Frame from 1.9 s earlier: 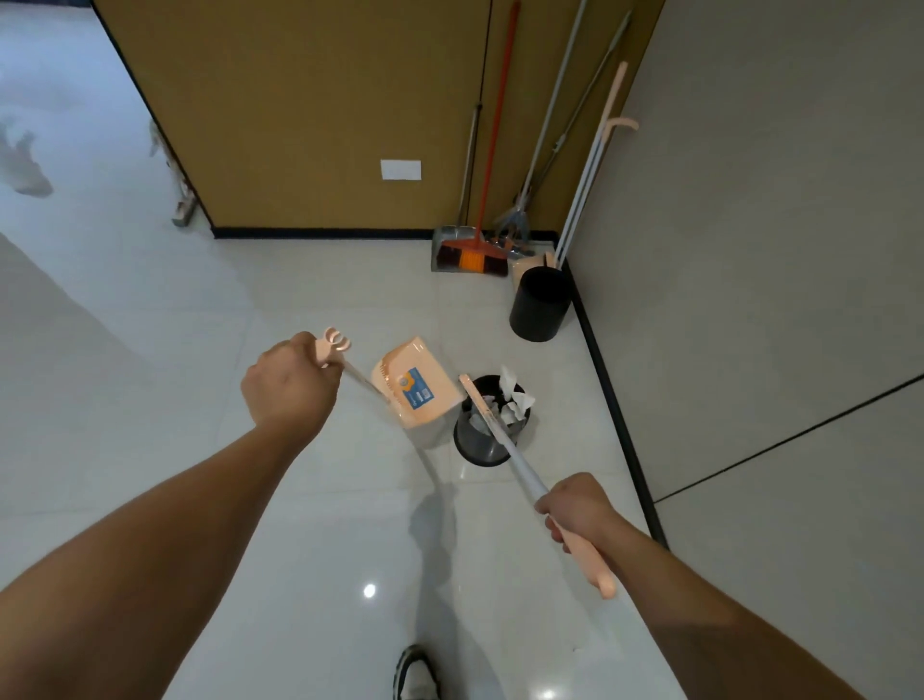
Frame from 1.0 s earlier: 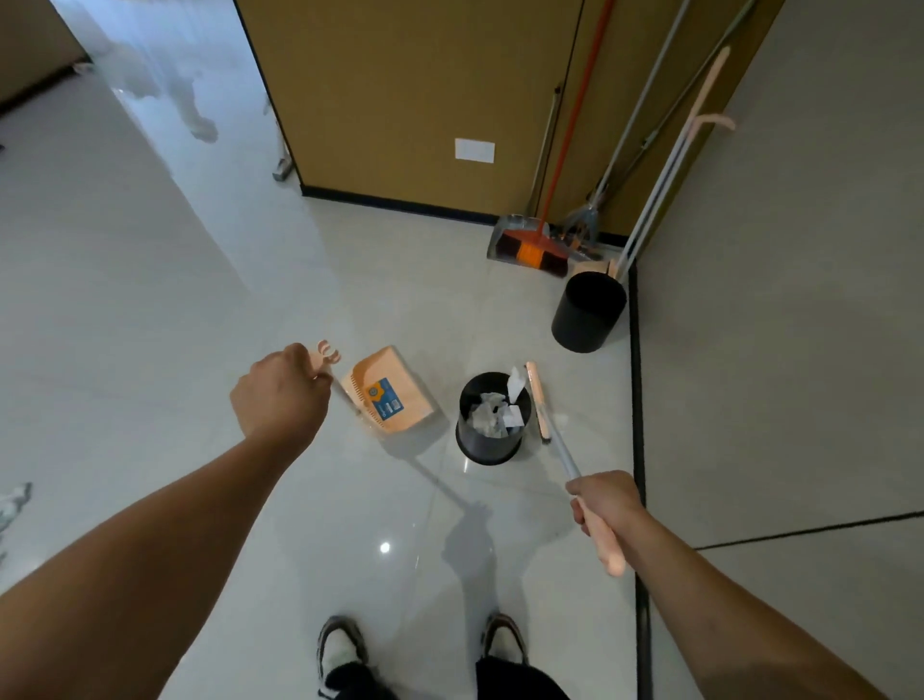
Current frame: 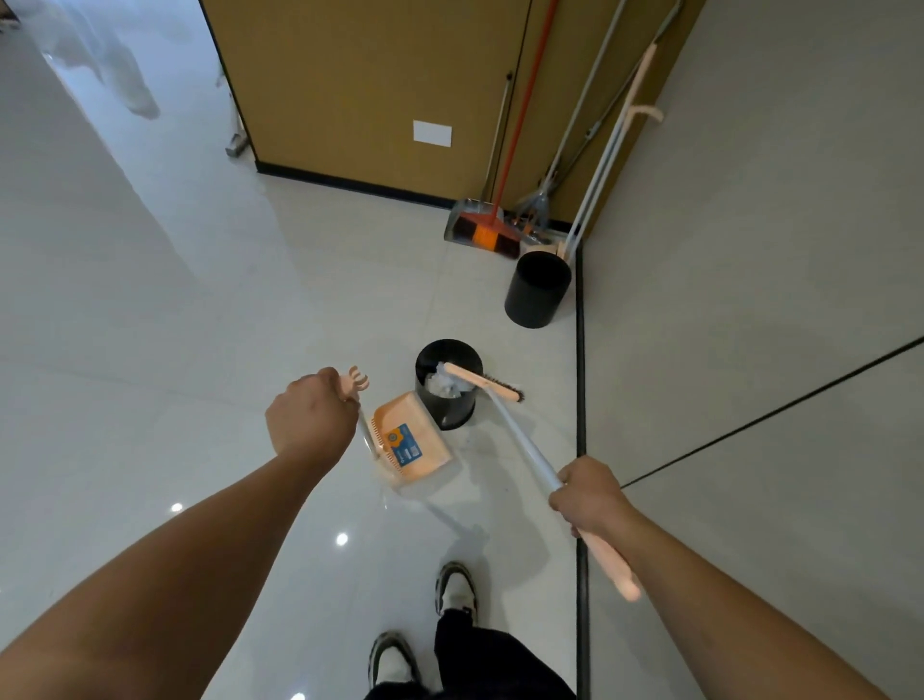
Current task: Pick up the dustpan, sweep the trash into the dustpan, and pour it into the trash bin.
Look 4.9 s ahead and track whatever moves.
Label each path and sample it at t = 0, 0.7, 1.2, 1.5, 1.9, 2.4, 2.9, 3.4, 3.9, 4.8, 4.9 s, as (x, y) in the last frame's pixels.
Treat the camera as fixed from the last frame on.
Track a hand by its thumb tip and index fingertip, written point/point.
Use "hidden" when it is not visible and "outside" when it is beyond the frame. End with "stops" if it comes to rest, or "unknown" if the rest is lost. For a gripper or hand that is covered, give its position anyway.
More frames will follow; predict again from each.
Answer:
peach long-handled dustpan: (407, 442) (454, 440) (469, 436) (465, 447) (444, 466) (461, 444) (506, 401) (497, 425) (449, 469) outside outside
peach broom with gray pole: (520, 436) (573, 417) (563, 418) (553, 448) (515, 491) (555, 418) (553, 367) (571, 433) (525, 471) (204, 670) (147, 680)
white tissue piece: hidden hidden hidden hidden hidden (452, 423) (463, 419) (463, 419) (429, 440) (180, 640) (140, 672)
left hand: (344, 397)/(334, 405) (390, 421)/(378, 430) (408, 445)/(397, 453) (412, 440)/(404, 447) (392, 455)/(384, 462) (412, 439)/(403, 447) (444, 411)/(435, 421) (445, 414)/(436, 420) (392, 464)/(380, 471) outside outside
right hand: (563, 501)/(561, 504) (595, 445)/(593, 449) (592, 448)/(593, 450) (597, 485)/(595, 481) (581, 503)/(577, 498) (581, 449)/(585, 450) (581, 394)/(572, 389) (610, 465)/(598, 450) (587, 494)/(570, 473) (282, 645)/(272, 618) (234, 651)/(230, 619)

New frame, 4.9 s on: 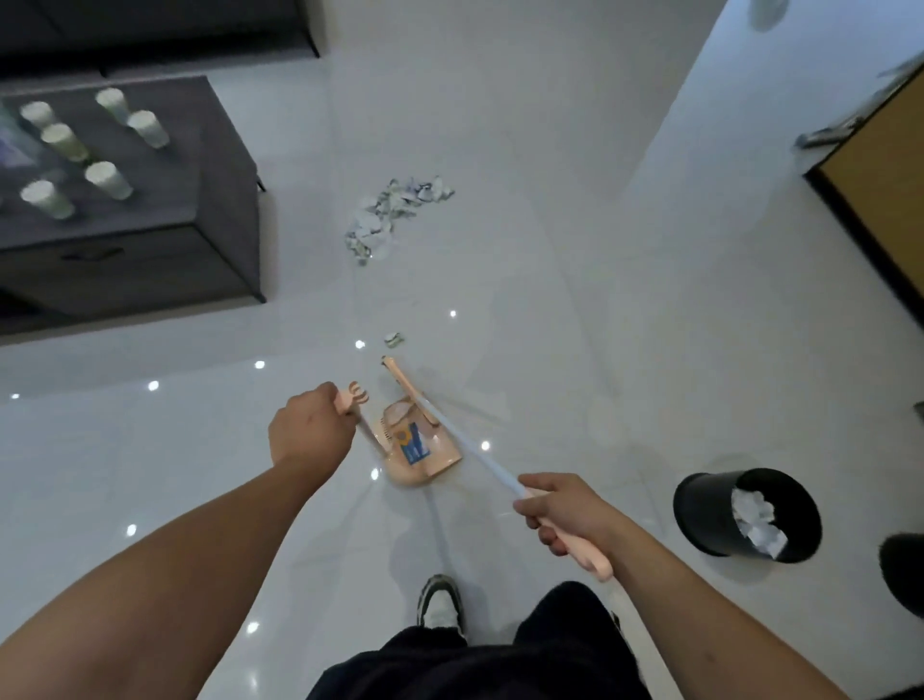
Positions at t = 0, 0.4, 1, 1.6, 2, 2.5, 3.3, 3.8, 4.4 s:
peach long-handled dustpan: (414, 443) (343, 348) (343, 259) (289, 187) (251, 137) (282, 101) (284, 76) (249, 92) (261, 96)
peach broom with gray pole: (471, 449) (465, 316) (397, 240) (341, 149) (359, 96) (390, 58) (354, 86) (303, 119) (315, 92)
pile of crumpled paper scraps: (387, 212) (387, 212) (387, 212) (387, 212) (387, 212) (387, 212) (368, 234) (339, 259) (336, 260)
white tissue piece: (429, 409) (334, 363) (333, 317) (294, 258) (277, 215) (287, 185) (294, 165) hidden hidden
small crumpled paper scrap: (393, 339) (393, 339) (393, 339) (305, 195) (258, 143) (291, 107) (293, 83) hidden hidden
left hand: (346, 410)/(333, 419) (265, 345)/(254, 357) (257, 265)/(251, 275) (215, 184)/(207, 191) (177, 112)/(174, 125) (219, 92)/(209, 96) (237, 66)/(220, 68) (218, 68)/(202, 71) (212, 85)/(198, 92)
right hand: (519, 508)/(523, 479) (481, 355)/(493, 336) (427, 245)/(425, 246) (371, 156)/(372, 153) (374, 117)/(379, 109) (397, 83)/(398, 71) (377, 96)/(377, 105) (323, 130)/(324, 132) (337, 108)/(336, 103)

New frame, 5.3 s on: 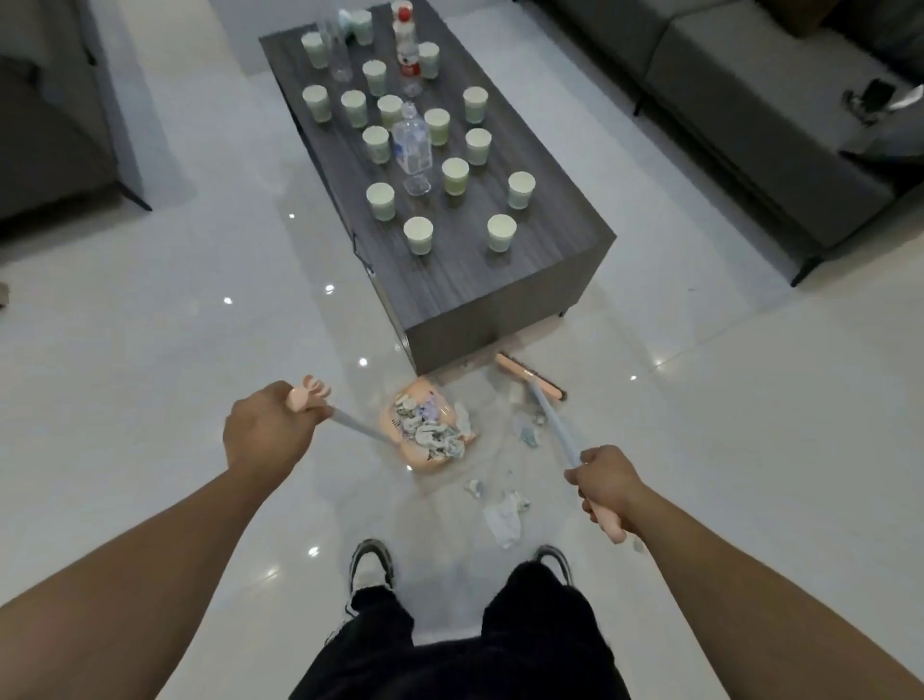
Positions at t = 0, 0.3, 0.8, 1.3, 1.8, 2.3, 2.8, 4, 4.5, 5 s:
peach long-handled dustpan: (419, 427) (483, 436) (516, 545) outside outside outside outside outside outside outside
peach broom with gray pole: (556, 426) (575, 389) (644, 469) (658, 661) outside outside (769, 671) outside outside outside
pile of crumpled paper scraps: (427, 426) (437, 440) (443, 505) (452, 601) (492, 676) (511, 667) (497, 693) (495, 688) outside outside
small crumpled paper ball: (638, 544) (638, 544) (638, 544) (638, 544) (638, 544) (688, 604) (669, 699) hidden hidden hidden
left hand: (326, 403)/(296, 417) (377, 467)/(354, 503) (418, 643)/(409, 695) outside outside outside outside outside outside outside
right hand: (576, 480)/(579, 471) (602, 423)/(604, 429) (710, 506)/(701, 510) outside/(718, 675) outside outside outside outside outside outside

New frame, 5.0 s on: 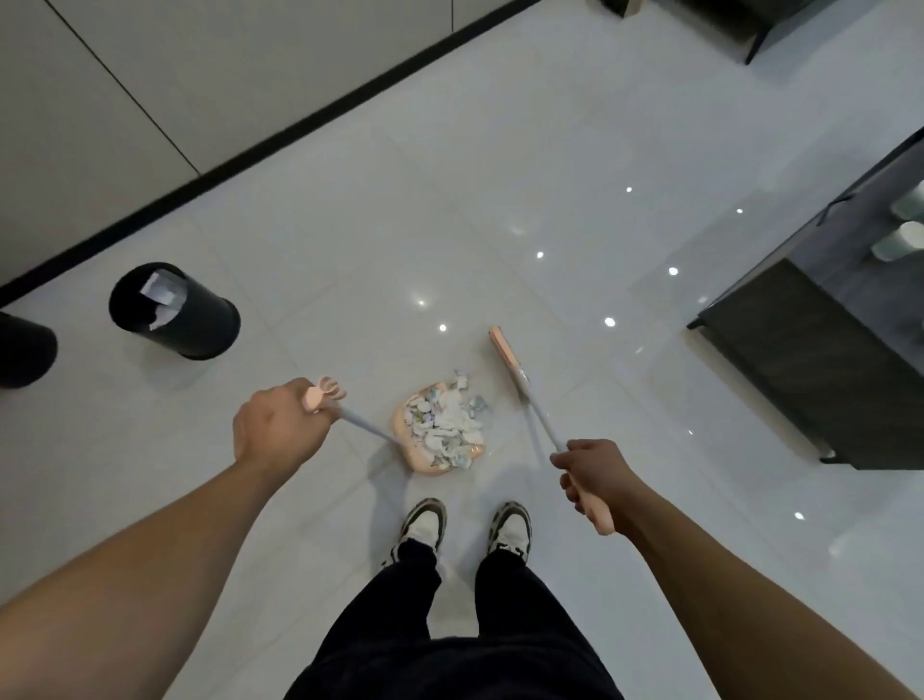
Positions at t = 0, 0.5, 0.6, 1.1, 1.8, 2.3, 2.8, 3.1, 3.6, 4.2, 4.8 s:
peach long-handled dustpan: (433, 429) (378, 434) (369, 438) (370, 435) (478, 421) (478, 426) (356, 366) (118, 283) outside outside outside
peach broom with gray pole: (541, 420) (465, 446) (450, 447) (519, 429) (584, 504) (527, 477) (439, 382) (249, 271) (18, 218) (63, 207) (123, 163)
pile of crumpled paper scraps: (445, 424) (390, 430) (380, 435) (383, 430) (484, 421) (481, 428) (365, 360) (139, 272) outside outside outside
left hand: (330, 403)/(313, 410) (284, 417)/(267, 427) (284, 416)/(268, 423) (290, 421)/(266, 431) (438, 375)/(416, 368) (420, 371)/(391, 370) (215, 362)/(188, 383) outside outside outside outside
right hand: (556, 462)/(553, 459) (496, 478)/(489, 475) (494, 478)/(488, 472) (550, 463)/(547, 468) (578, 557)/(577, 563) (540, 537)/(535, 533) (473, 414)/(474, 403) (313, 309)/(314, 287) (97, 252)/(117, 233) (131, 228)/(148, 216) (187, 160)/(188, 157)

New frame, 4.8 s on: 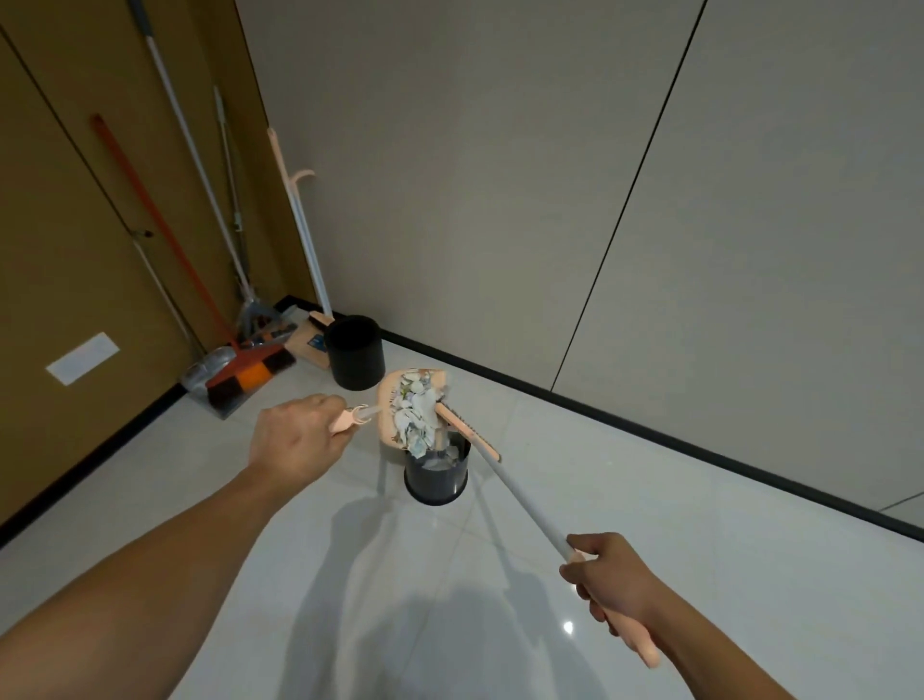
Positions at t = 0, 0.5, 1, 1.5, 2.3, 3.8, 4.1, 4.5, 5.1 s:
peach long-handled dustpan: (410, 408) (398, 416) (399, 412) (388, 400) (382, 389) (317, 359) (277, 407) (373, 470) (424, 507)
peach broom with gray pole: (527, 504) (526, 507) (508, 500) (501, 494) (492, 489) (475, 490) (502, 496) (540, 449) (543, 496)
pile of crumpled paper scraps: (416, 413) (402, 420) (407, 420) (398, 418) (386, 407) (438, 448) stops
left hand: (350, 430)/(336, 428) (343, 430)/(332, 426) (347, 452)/(341, 438) (335, 444)/(330, 430) (323, 446)/(318, 429) (245, 408)/(238, 398) (220, 412)/(203, 416) (305, 487)/(289, 490) (351, 510)/(336, 518)
right hand: (567, 570)/(569, 540) (563, 578)/(566, 548) (541, 582)/(546, 557) (532, 576)/(540, 551) (521, 573)/(531, 547) (484, 558)/(491, 549) (507, 548)/(509, 541) (552, 485)/(550, 489) (594, 533)/(587, 536)

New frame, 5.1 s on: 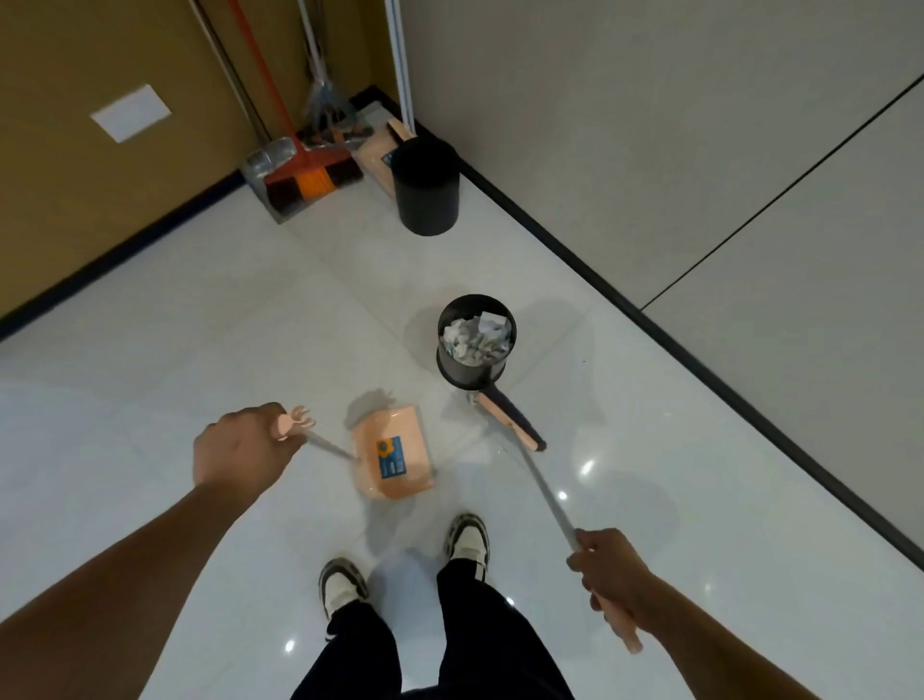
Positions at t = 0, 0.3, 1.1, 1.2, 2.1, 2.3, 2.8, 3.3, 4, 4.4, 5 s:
peach long-handled dustpan: (391, 455) (366, 472) (259, 476) (248, 438) (391, 359) (396, 338) (630, 335) (647, 395) (638, 377) (600, 399) (578, 312)
peach broom with gray pole: (546, 491) (466, 520) (368, 518) (373, 479) (534, 469) (545, 474) (683, 543) (804, 503) (693, 452) (684, 475) (646, 514)
left hand: (301, 431)/(277, 438) (288, 436)/(265, 440) (180, 429)/(150, 441) (169, 396)/(134, 409) (280, 409)/(283, 401) (297, 383)/(289, 374) (526, 310)/(503, 294) (603, 344)/(585, 336) (612, 315)/(596, 312) (576, 333)/(559, 332) (486, 254)/(456, 248)
right hand: (585, 569)/(574, 566) (523, 584)/(513, 563) (401, 587)/(397, 588) (403, 557)/(401, 546) (526, 550)/(550, 526) (534, 562)/(566, 533) (645, 602)/(664, 606) (777, 533)/(774, 541) (729, 520)/(719, 517) (715, 551)/(709, 540) (626, 579)/(631, 582)

